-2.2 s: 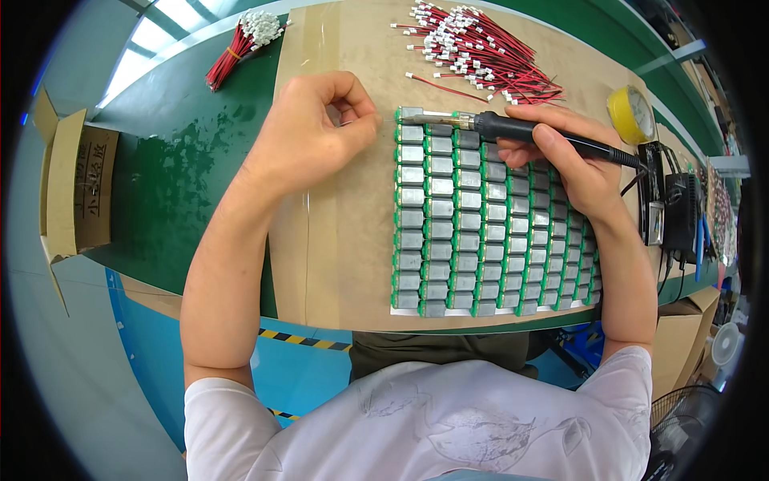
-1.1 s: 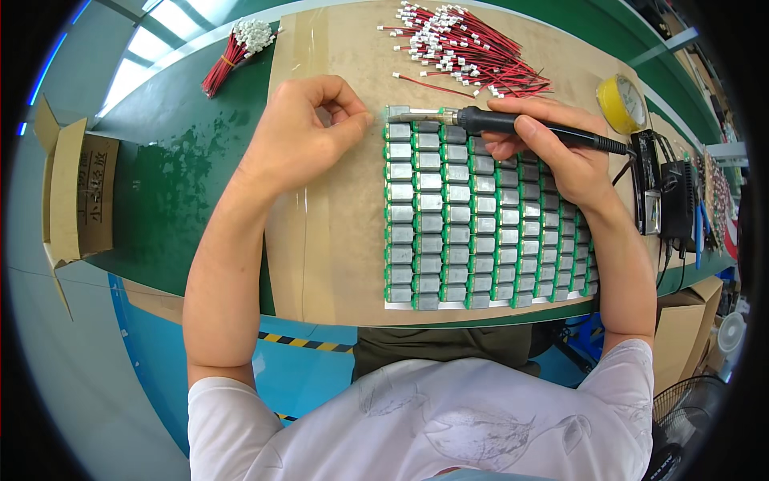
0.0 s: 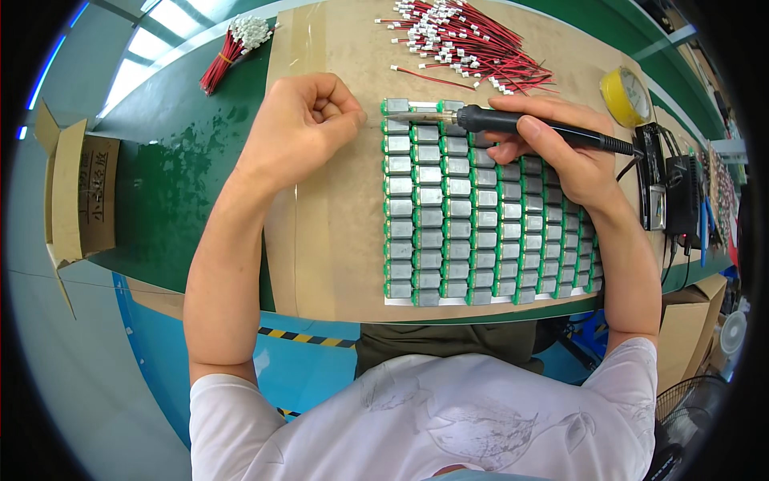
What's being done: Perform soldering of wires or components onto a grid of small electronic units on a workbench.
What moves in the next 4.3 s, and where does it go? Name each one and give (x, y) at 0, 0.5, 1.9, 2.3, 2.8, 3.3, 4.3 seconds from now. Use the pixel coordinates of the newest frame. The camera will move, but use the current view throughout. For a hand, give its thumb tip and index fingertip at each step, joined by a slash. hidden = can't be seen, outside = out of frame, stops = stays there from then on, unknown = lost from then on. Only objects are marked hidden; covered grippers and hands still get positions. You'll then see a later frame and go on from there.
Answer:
thin solder wire: (369, 117) (371, 116) (365, 113) (372, 128) (375, 127) stops
left hand: (354, 120)/(348, 124) (359, 119)/(350, 123) (353, 115)/(344, 119) (358, 127)/(349, 132) (363, 128)/(351, 131) (366, 130)/(353, 133) (369, 129)/(359, 134)

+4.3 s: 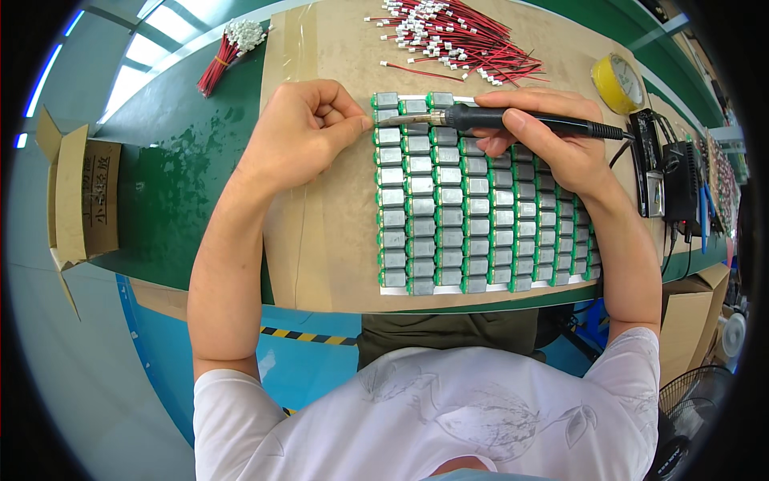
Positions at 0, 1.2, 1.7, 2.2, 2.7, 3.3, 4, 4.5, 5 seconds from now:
thin solder wire: (373, 124) (361, 125) (360, 128) (362, 129) (366, 128) (368, 139) stops
left hand: (362, 124)/(352, 129) (351, 126)/(342, 133) (348, 132)/(341, 136) (349, 133)/(343, 137) (351, 133)/(346, 137) (352, 143)/(347, 146) (356, 144)/(350, 146) stops

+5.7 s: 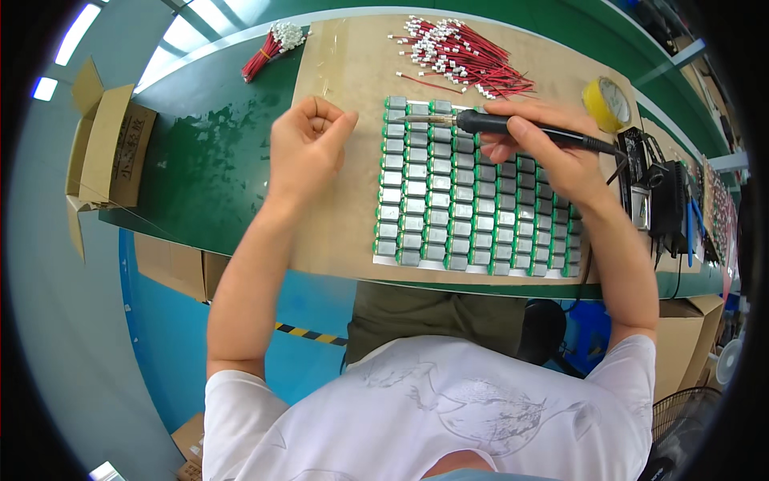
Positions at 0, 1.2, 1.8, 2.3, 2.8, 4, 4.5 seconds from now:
black soldering iron: (493, 124) (471, 143) (480, 145) (490, 147) (479, 142) (474, 150) (474, 150)
thin solder wire: (361, 114) (370, 139) (381, 144) (388, 143) (374, 137) (375, 148) (377, 149)
left hand: (356, 115)/(343, 128) (362, 143)/(356, 147) (369, 145)/(364, 148) (374, 144)/(372, 147) (367, 140)/(361, 147) (364, 152)/(362, 155) (366, 153)/(362, 157)
right hand: (510, 124)/(486, 106) (487, 146)/(468, 130) (494, 147)/(472, 130) (495, 150)/(475, 133) (497, 143)/(476, 127) (492, 152)/(471, 135) (492, 152)/(470, 136)

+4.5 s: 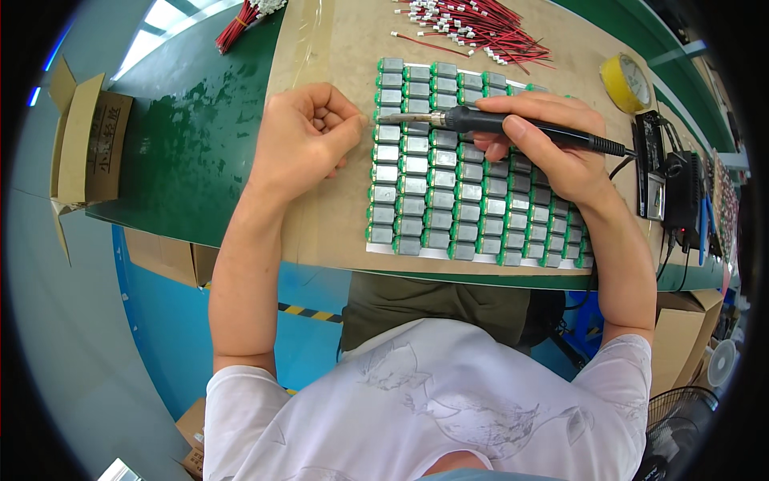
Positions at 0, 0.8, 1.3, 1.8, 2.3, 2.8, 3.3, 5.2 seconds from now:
black soldering iron: (485, 121) (492, 118) (500, 130) (489, 134) (486, 135) (485, 135) (488, 136) (494, 151)
thin solder wire: (369, 119) (359, 101) (338, 109) (361, 127) (364, 127) (366, 127) (369, 127) (351, 138)
left hand: (356, 123)/(352, 128) (357, 99)/(347, 107) (334, 111)/(327, 120) (350, 130)/(347, 136) (353, 132)/(349, 136) (356, 132)/(351, 135) (356, 131)/(351, 135) (340, 142)/(335, 151)
right hand: (507, 124)/(481, 104) (513, 120)/(487, 100) (519, 134)/(496, 111) (505, 141)/(483, 115) (504, 142)/(480, 115) (501, 143)/(479, 117) (500, 147)/(480, 119) (498, 162)/(474, 130)

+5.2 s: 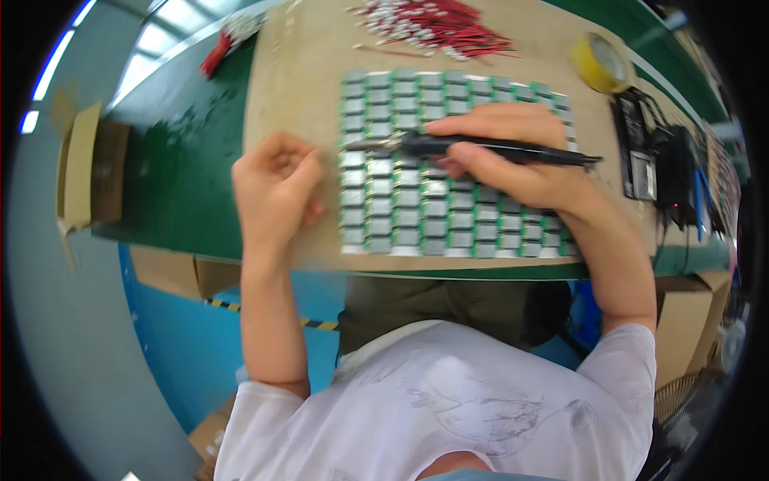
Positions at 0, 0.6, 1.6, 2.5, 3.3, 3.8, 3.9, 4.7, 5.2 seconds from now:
thin solder wire: (324, 149) (304, 151) (331, 148) (324, 143) (333, 152) (335, 152) (335, 152) (327, 144) (332, 164)
left hand: (314, 153)/(311, 162) (298, 147)/(292, 158) (326, 151)/(322, 157) (316, 145)/(311, 152) (322, 158)/(320, 162) (325, 158)/(323, 162) (326, 158)/(323, 163) (318, 150)/(313, 159) (323, 169)/(320, 173)
right hand: (457, 156)/(430, 128) (437, 165)/(417, 138) (461, 150)/(437, 126) (465, 144)/(441, 123) (461, 150)/(436, 130) (460, 151)/(435, 130) (459, 152)/(435, 130) (465, 148)/(439, 128) (465, 160)/(438, 139)

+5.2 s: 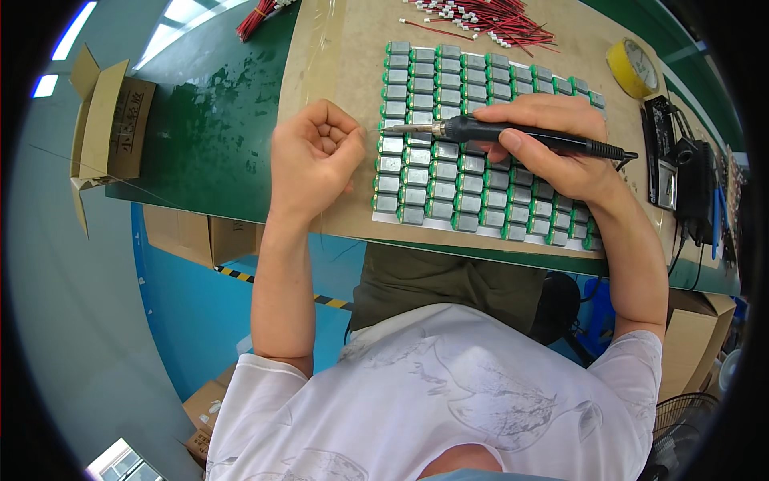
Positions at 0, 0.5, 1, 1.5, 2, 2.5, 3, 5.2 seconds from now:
thin solder wire: (368, 131) (368, 132) (369, 132) (335, 132) (312, 121) (306, 112) (337, 95) (363, 134)
left hand: (358, 135)/(354, 139) (359, 137)/(355, 140) (356, 136)/(350, 145) (330, 124)/(319, 139) (306, 112)/(300, 128) (294, 105)/(290, 125) (330, 102)/(324, 111) (352, 140)/(350, 141)
right hand: (505, 138)/(480, 114) (504, 139)/(479, 115) (498, 147)/(479, 121) (469, 145)/(451, 125) (461, 139)/(440, 123) (457, 139)/(437, 119) (497, 128)/(474, 108) unknown

